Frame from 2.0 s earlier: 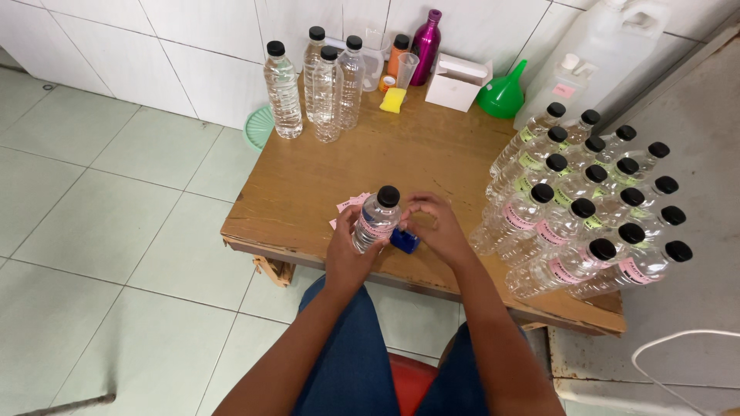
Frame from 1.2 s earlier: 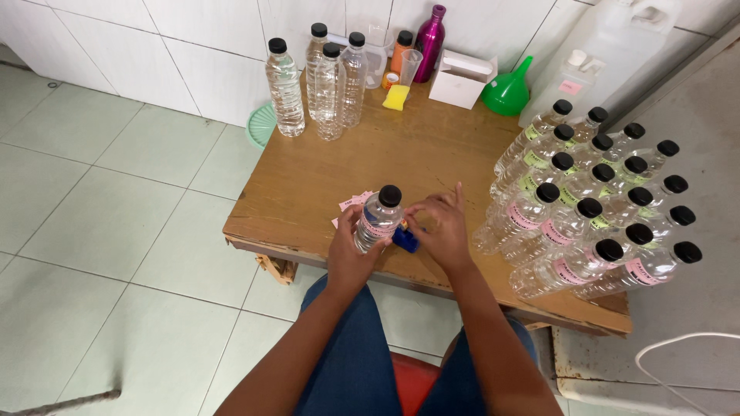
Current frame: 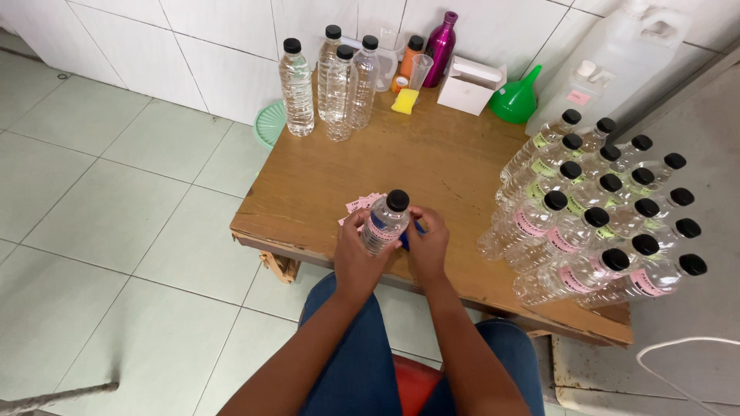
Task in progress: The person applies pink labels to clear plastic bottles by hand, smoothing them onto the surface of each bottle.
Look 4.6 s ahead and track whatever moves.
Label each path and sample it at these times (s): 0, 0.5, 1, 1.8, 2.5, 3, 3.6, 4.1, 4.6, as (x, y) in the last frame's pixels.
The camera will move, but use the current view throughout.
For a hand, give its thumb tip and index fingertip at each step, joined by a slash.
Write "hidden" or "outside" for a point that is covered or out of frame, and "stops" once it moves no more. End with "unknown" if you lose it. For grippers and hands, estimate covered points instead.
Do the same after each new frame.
clear bottle with pink label and black cap: (383, 224) (383, 223) (384, 222) (384, 221) (383, 224) (381, 226) (448, 268) (593, 330) (663, 341)
left hand: (401, 244)/(364, 215) (400, 244)/(364, 213) (398, 242)/(365, 213) (400, 243)/(365, 213) (381, 251)/(356, 203) (389, 253)/(369, 217) (449, 302)/(428, 268) (580, 365)/(565, 318) (596, 397)/(596, 342)
right hand: (407, 216)/(409, 208) (406, 212)/(407, 208) (403, 210)/(409, 211) (406, 220)/(410, 210) (395, 266)/(415, 222) (388, 255)/(404, 224) (431, 291)/(470, 265) (564, 347)/(618, 329) (635, 352)/(683, 347)

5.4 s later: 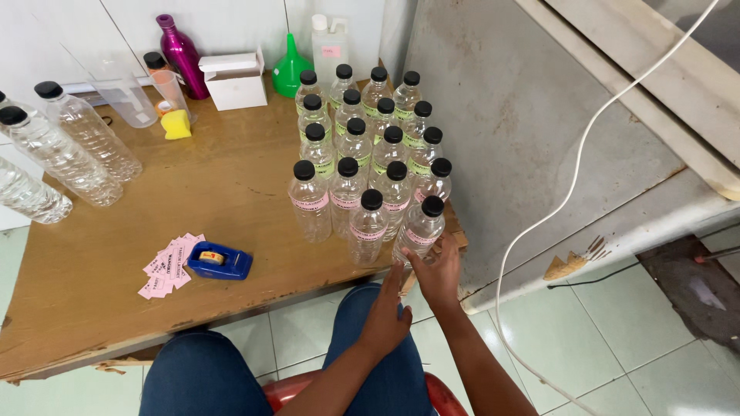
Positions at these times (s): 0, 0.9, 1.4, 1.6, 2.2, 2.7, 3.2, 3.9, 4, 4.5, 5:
left hand: (408, 309)/(402, 265) (408, 308)/(407, 265) (407, 308)/(410, 269) (406, 309)/(410, 271) (404, 307)/(408, 272) (395, 299)/(398, 278) (378, 261)/(336, 235) (368, 261)/(339, 240) stops
right hand: (404, 251)/(434, 230) (403, 246)/(425, 226) (403, 250)/(432, 226) (403, 251)/(433, 226) (401, 255)/(439, 225) (401, 258)/(435, 230) (395, 259)/(438, 233) (393, 257)/(430, 234) (391, 259)/(427, 236) (385, 263)/(423, 238) (384, 265)/(421, 239)

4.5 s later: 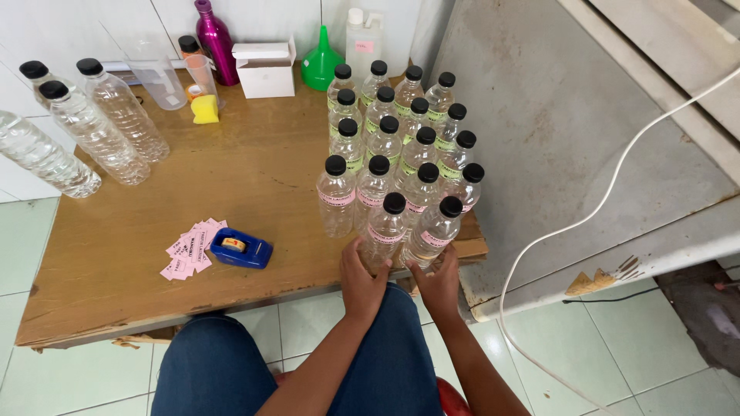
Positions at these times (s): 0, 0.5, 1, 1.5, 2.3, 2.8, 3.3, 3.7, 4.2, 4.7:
left hand: (386, 261)/(359, 236) (388, 261)/(359, 236) (386, 269)/(359, 236) (381, 269)/(360, 237) (380, 270)/(358, 237) (380, 270)/(359, 239) (367, 280)/(346, 245) (346, 300)/(328, 260) (260, 311)/(254, 282) (183, 304)/(191, 292)
right hand: (406, 263)/(445, 242) (404, 265)/(443, 243) (407, 273)/(445, 240) (410, 273)/(445, 243) (409, 274)/(445, 244) (408, 274)/(440, 246) (416, 278)/(449, 250) (433, 279)/(457, 261) (415, 300)/(422, 301) (289, 305)/(298, 294)

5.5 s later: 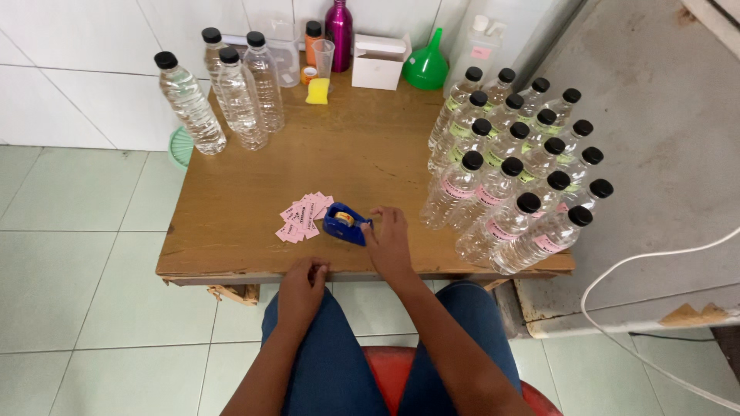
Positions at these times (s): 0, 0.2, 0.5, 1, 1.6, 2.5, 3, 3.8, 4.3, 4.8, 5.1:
right hand: (363, 224)/(373, 214) (354, 223)/(365, 211) (353, 218)/(361, 219) (355, 208)/(364, 221) (337, 209)/(364, 219) (333, 212)/(362, 225) (337, 218)/(361, 224) (338, 215)/(363, 221) (339, 221)/(368, 219) (334, 216)/(372, 216) (341, 220)/(367, 216)

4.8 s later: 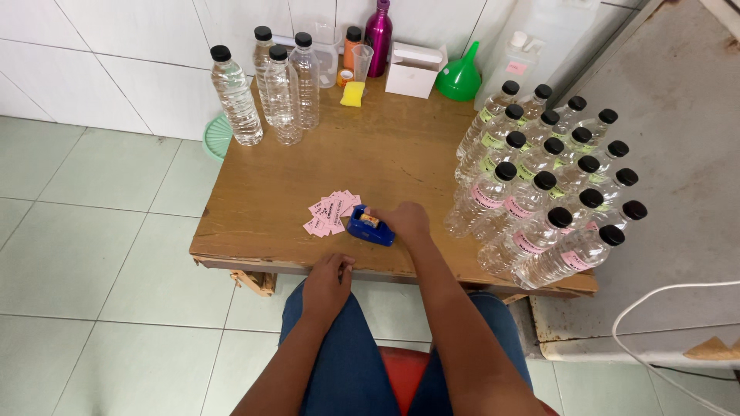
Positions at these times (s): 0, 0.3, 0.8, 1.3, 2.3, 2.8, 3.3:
strip of clear tape: hidden hidden hidden hidden (386, 213) (402, 215) (419, 214)
left hand: (347, 266)/(350, 261) (347, 266)/(349, 263) (347, 268)/(349, 263) (366, 243)/(371, 208) (372, 229)/(372, 219) stops
right hand: (365, 214)/(399, 219) (369, 219)/(394, 219) (377, 213)/(397, 218) (381, 209)/(395, 219) (394, 208)/(396, 215) (414, 208)/(416, 216) (411, 210)/(434, 211)

